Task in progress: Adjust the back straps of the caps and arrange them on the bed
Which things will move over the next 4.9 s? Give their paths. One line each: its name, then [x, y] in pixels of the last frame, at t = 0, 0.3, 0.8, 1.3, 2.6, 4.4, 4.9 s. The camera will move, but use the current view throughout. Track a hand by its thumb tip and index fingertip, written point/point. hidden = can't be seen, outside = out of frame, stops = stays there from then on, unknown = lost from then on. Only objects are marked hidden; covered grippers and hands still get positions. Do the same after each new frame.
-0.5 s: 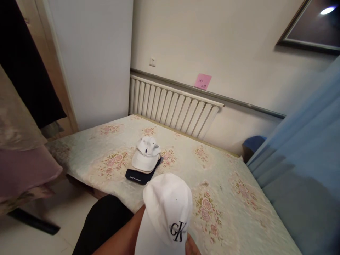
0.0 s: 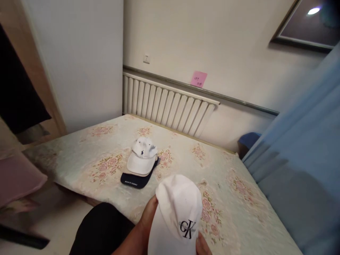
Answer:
white CK logo cap: [176, 215] [178, 203] [174, 191] [172, 194] [174, 202] [170, 198] [172, 196]
left hand: [167, 195]/[173, 203] [168, 182]/[178, 188] [165, 173]/[178, 180] [164, 174]/[178, 179] [162, 178]/[170, 180] [163, 178]/[168, 182] [163, 175]/[168, 179]

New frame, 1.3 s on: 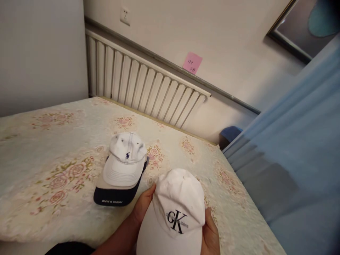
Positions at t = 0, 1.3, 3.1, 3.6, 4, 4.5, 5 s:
white CK logo cap: [175, 212] [178, 222] [169, 214] [170, 210] [178, 204] [199, 158] [190, 159]
left hand: [162, 187]/[181, 191] [158, 191]/[168, 190] [157, 187]/[164, 191] [157, 184]/[163, 188] [155, 184]/[161, 188] [158, 189]/[158, 192] [158, 188]/[159, 192]
right hand: [205, 203]/[188, 197] [203, 211]/[191, 207] [192, 235]/[190, 227] unknown

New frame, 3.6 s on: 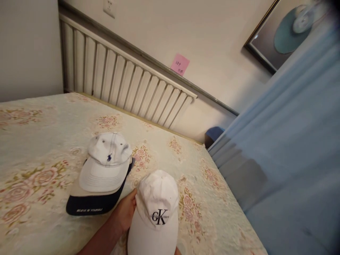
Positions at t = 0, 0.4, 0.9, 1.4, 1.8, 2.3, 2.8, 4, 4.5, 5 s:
white CK logo cap: [156, 212] [165, 205] [186, 158] [178, 159] [178, 160] stops
white cap with polo logo: [107, 161] [107, 161] [107, 161] [107, 161] [107, 161] [107, 161] [107, 161] [107, 161] [103, 166] [92, 156]
left hand: [142, 187]/[149, 190] [140, 187]/[147, 191] [143, 192]/[144, 195] [144, 191]/[145, 195] [145, 191]/[145, 195] [146, 191]/[145, 195] [146, 191]/[146, 195] [139, 191]/[139, 194] [138, 190]/[138, 195] [136, 189]/[137, 191]

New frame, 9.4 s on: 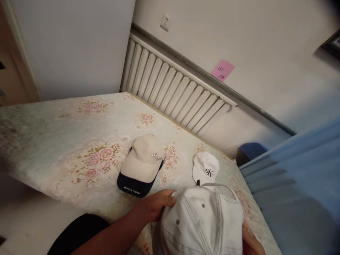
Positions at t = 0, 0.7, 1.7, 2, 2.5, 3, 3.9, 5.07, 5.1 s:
white cap with polo logo: [202, 223] [204, 222] outside outside outside outside outside outside outside
left hand: [177, 202]/[186, 199] [178, 198]/[187, 189] [252, 235]/[239, 228] [262, 247]/[253, 230] outside/[279, 252] outside outside/[285, 253] outside outside
right hand: [237, 220]/[222, 203] [243, 212]/[227, 196] [307, 254]/[287, 252] outside outside outside outside outside outside

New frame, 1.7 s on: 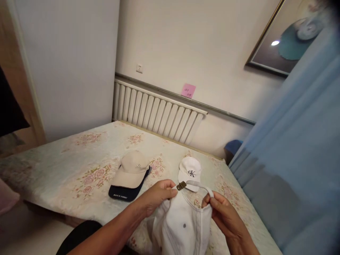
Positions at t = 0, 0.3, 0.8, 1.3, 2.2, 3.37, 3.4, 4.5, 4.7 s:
white cap with polo logo: [182, 224] [186, 230] [190, 240] [185, 249] [186, 251] [189, 253] [189, 253] [187, 252] [183, 247]
left hand: [178, 193]/[176, 194] [185, 199]/[184, 193] [190, 205]/[193, 199] [188, 207]/[195, 202] [190, 207]/[198, 200] [193, 214]/[196, 209] [193, 214]/[195, 209] [188, 214]/[190, 212] [184, 210]/[186, 208]
right hand: [210, 198]/[206, 202] [215, 204]/[210, 201] [213, 195]/[210, 196] [197, 201]/[193, 203] [197, 202]/[195, 208] [197, 210]/[195, 207] [196, 210]/[194, 207] [193, 204]/[193, 206] [202, 196]/[197, 202]

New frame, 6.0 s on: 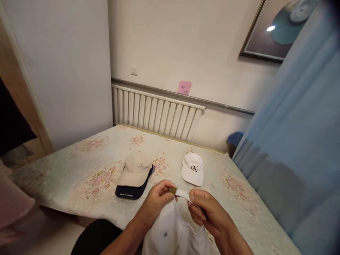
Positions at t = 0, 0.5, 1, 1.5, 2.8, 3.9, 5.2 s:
white cap with polo logo: [175, 229] [174, 229] [174, 234] [174, 236] [174, 238] [174, 239] [171, 241]
left hand: [175, 195]/[176, 191] [176, 195]/[176, 191] [179, 199]/[178, 196] [180, 201]/[180, 198] [182, 203]/[180, 200] [181, 203]/[180, 199] [178, 202]/[176, 200]
right hand: [190, 194]/[192, 205] [187, 194]/[187, 205] [183, 197]/[185, 206] [185, 198]/[188, 208] [184, 201]/[187, 208] [184, 200]/[186, 207] [179, 200]/[181, 201]

